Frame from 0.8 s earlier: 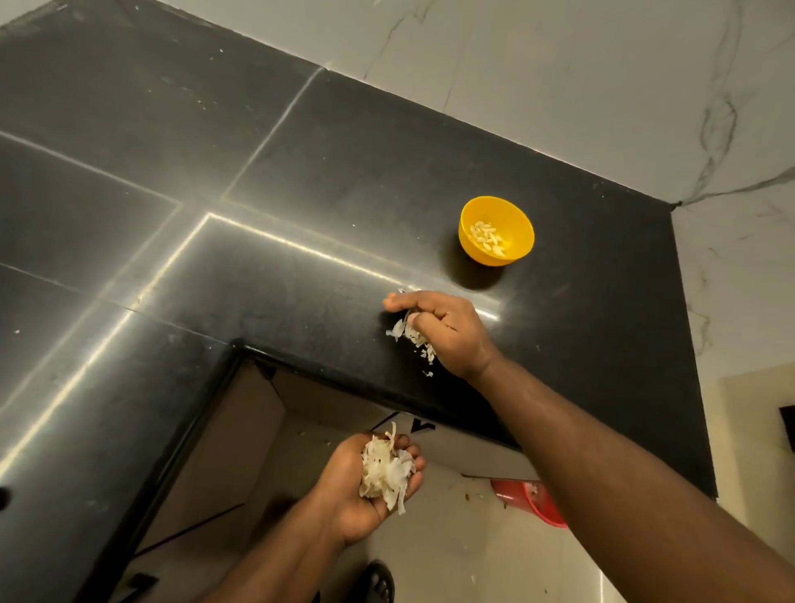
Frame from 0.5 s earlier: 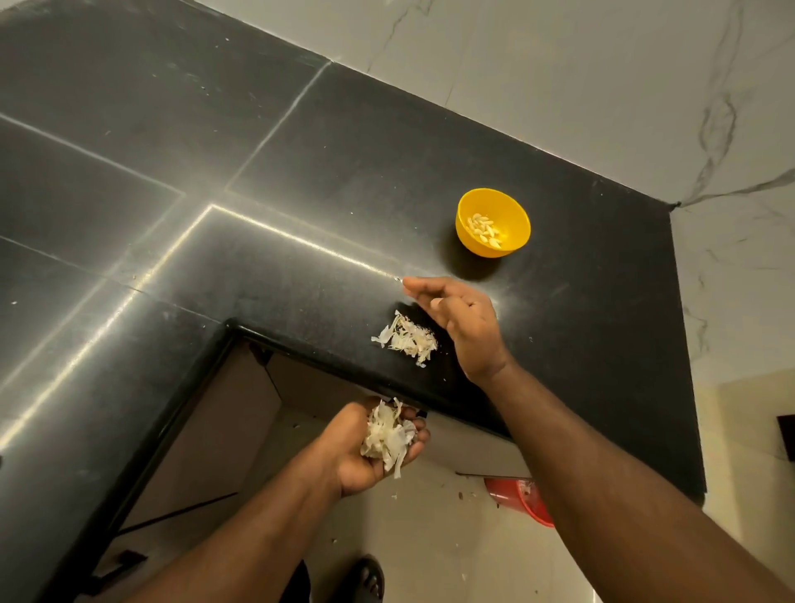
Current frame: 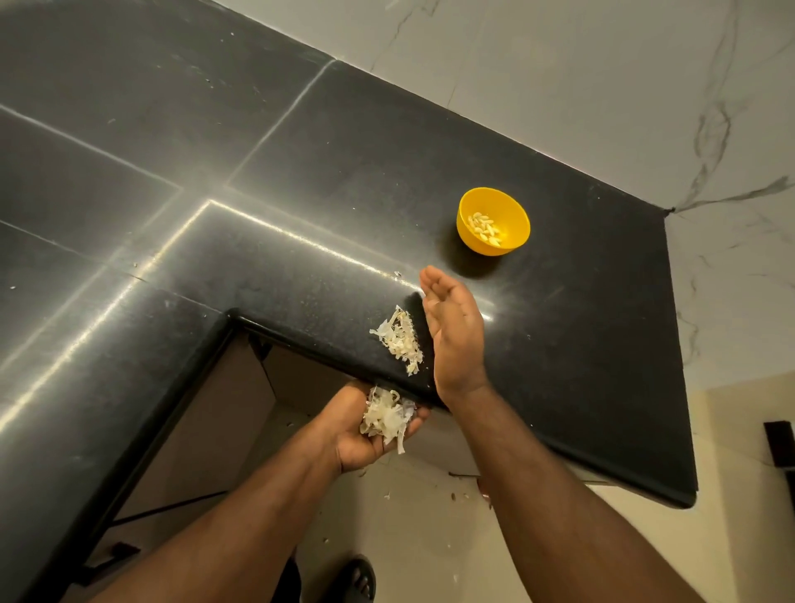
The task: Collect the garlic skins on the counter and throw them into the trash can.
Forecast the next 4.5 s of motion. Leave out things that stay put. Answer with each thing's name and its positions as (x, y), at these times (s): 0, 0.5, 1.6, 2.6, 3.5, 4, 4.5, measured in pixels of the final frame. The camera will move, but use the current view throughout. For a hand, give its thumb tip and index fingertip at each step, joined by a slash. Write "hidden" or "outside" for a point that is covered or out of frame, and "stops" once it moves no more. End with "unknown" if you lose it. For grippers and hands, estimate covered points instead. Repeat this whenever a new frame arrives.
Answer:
bunch of white garlic skins: (386, 416) (384, 414) (372, 408) (361, 402) (348, 399) (319, 402) (337, 431)
small pile of garlic skin scraps: (400, 338) (394, 338) (378, 354) hidden hidden hidden hidden
left hand: (389, 373)/(425, 392) (380, 373)/(418, 391) (374, 374)/(407, 381) (373, 381)/(398, 385) (358, 375)/(386, 379) (329, 375)/(356, 380) (332, 394)/(361, 396)
right hand: (431, 300)/(428, 271) (424, 275)/(413, 252) (415, 290)/(403, 268) (388, 378)/(367, 346) (373, 350)/(350, 325) (397, 424)/(376, 406) (395, 425)/(379, 401)

